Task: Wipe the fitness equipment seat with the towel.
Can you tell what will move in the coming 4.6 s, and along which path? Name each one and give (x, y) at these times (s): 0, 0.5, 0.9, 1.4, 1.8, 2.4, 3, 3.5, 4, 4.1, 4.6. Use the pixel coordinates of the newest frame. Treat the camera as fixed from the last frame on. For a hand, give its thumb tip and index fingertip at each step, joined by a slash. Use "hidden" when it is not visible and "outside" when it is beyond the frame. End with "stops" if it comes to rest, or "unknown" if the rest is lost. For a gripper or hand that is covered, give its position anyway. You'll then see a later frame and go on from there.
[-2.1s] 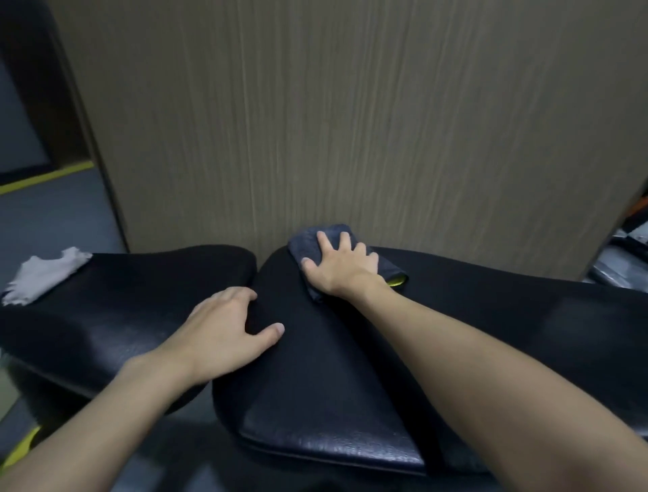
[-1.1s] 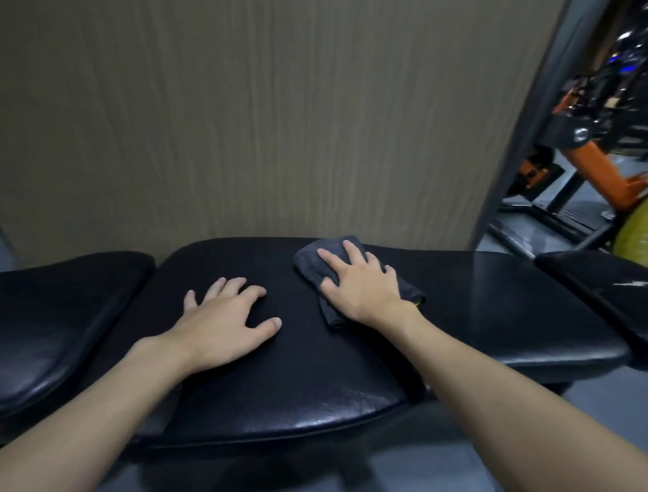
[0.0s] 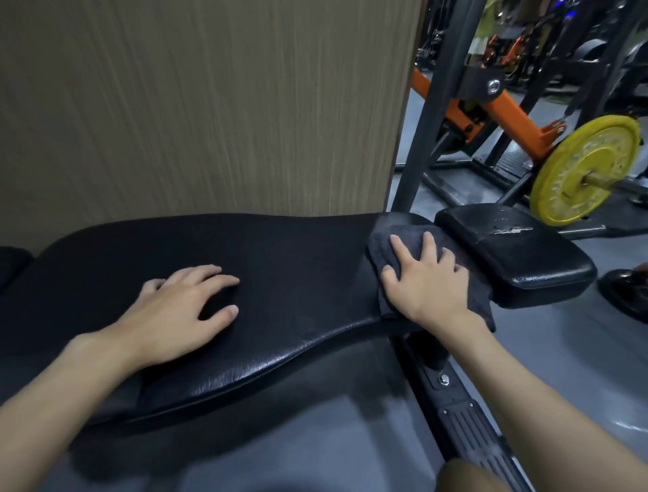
dark gray towel: (425, 272) (276, 291) (111, 324) (7, 379) (199, 344) (11, 410) (204, 369) (433, 287) (414, 227) (403, 218) (298, 221)
left hand: (237, 303)/(239, 273) (138, 324)/(155, 292) outside/(3, 338) outside outside/(15, 337) outside (146, 313)/(171, 335) (302, 322)/(313, 289) (303, 310)/(308, 261) (303, 311)/(309, 263) (258, 293)/(268, 258)
right hand: (388, 264)/(396, 233) (230, 291)/(246, 250) (50, 326)/(84, 274) outside (163, 354)/(188, 301) outside (194, 417)/(199, 349) (419, 290)/(445, 263) (396, 216)/(418, 202) (384, 208)/(402, 197) (273, 208)/(286, 210)

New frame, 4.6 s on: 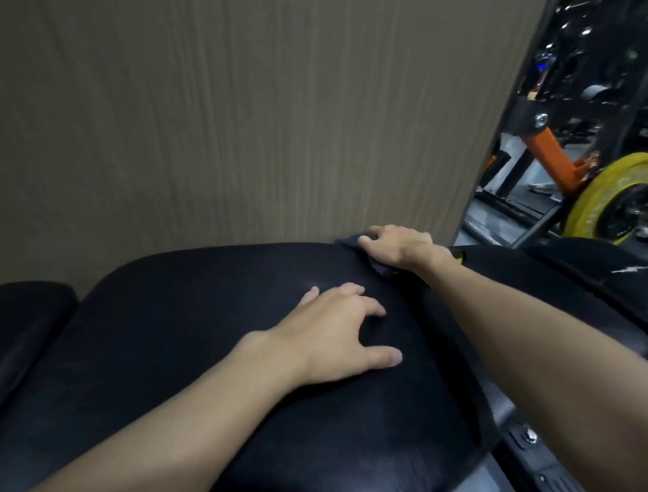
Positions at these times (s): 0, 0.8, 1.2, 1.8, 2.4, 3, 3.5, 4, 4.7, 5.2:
dark gray towel: (385, 254) (123, 283) (326, 304) (639, 253) (574, 245) outside (628, 258) (605, 249) outside outside
left hand: (401, 350)/(387, 301) outside/(27, 302) (225, 292)/(236, 245) (580, 261)/(558, 239) (578, 267)/(538, 253) (619, 273)/(574, 259) (623, 282)/(574, 258) (605, 289)/(575, 256) (586, 282)/(567, 254) (578, 280)/(571, 257)
right hand: (360, 238)/(364, 240) (67, 326)/(60, 290) (302, 331)/(273, 288) outside/(612, 248) (555, 248)/(539, 225) (641, 285)/(609, 259) (622, 255)/(603, 231) (590, 240)/(579, 223) (623, 276)/(604, 246) outside/(646, 296)

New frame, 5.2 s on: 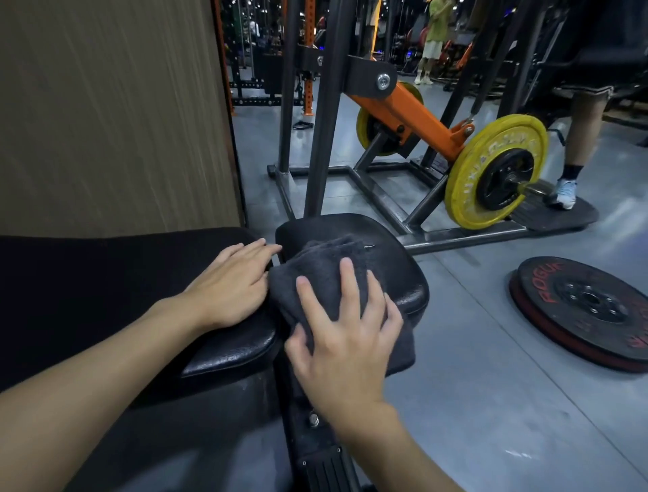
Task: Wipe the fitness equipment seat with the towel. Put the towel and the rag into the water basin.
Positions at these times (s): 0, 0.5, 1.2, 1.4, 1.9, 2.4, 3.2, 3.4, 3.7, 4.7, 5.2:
dark gray towel: (339, 299) (409, 281) (343, 223) (320, 226) (307, 246) (348, 302) (301, 213) (161, 150) hidden hidden hidden
left hand: (266, 266)/(282, 238) (276, 267)/(283, 243) (274, 263)/(279, 230) (270, 259)/(269, 220) (260, 240)/(259, 219) (265, 236)/(271, 234) (310, 157)/(326, 189) (131, 38)/(185, 98) unknown
right hand: (307, 327)/(305, 283) (404, 267)/(412, 235) (322, 207)/(315, 206) (296, 213)/(288, 210) (277, 252)/(270, 247) (324, 335)/(302, 317) (285, 196)/(304, 146) (156, 44)/(220, 56) unknown

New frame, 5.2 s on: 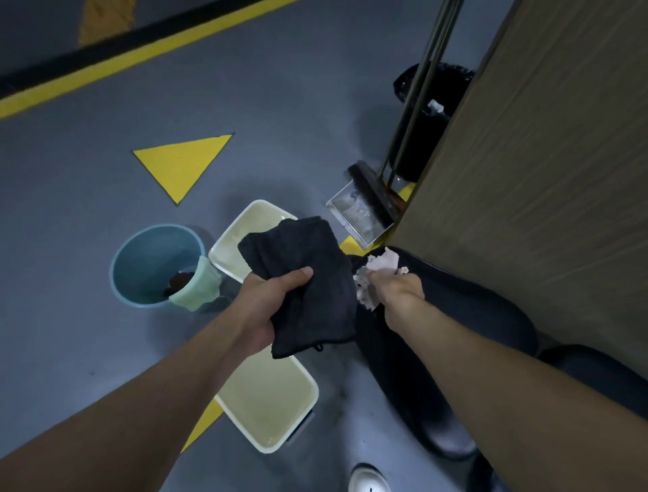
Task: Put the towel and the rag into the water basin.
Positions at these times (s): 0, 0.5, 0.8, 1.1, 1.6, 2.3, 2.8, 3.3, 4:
dark gray towel: (306, 286) (235, 357) (226, 446) (254, 458) (320, 402) (307, 397) (306, 407) stops
tattered white rag: (377, 276) (308, 333) (289, 418) (300, 436) (354, 423) (330, 429) (315, 437) (269, 465) (261, 490)
left hand: (315, 272)/(312, 266) (238, 349)/(240, 338) (224, 442)/(225, 421) (254, 456)/(247, 436) (324, 396)/(311, 388) (287, 396)/(294, 387) (288, 388)/(293, 387) (263, 426)/(261, 421) (251, 445)/(248, 456)
right hand: (361, 268)/(385, 283) (322, 322)/(330, 311) (302, 396)/(307, 383) (314, 407)/(312, 405) (364, 386)/(366, 377) (339, 393)/(340, 389) (326, 398)/(323, 395) (274, 434)/(278, 413) (277, 439)/(271, 423)

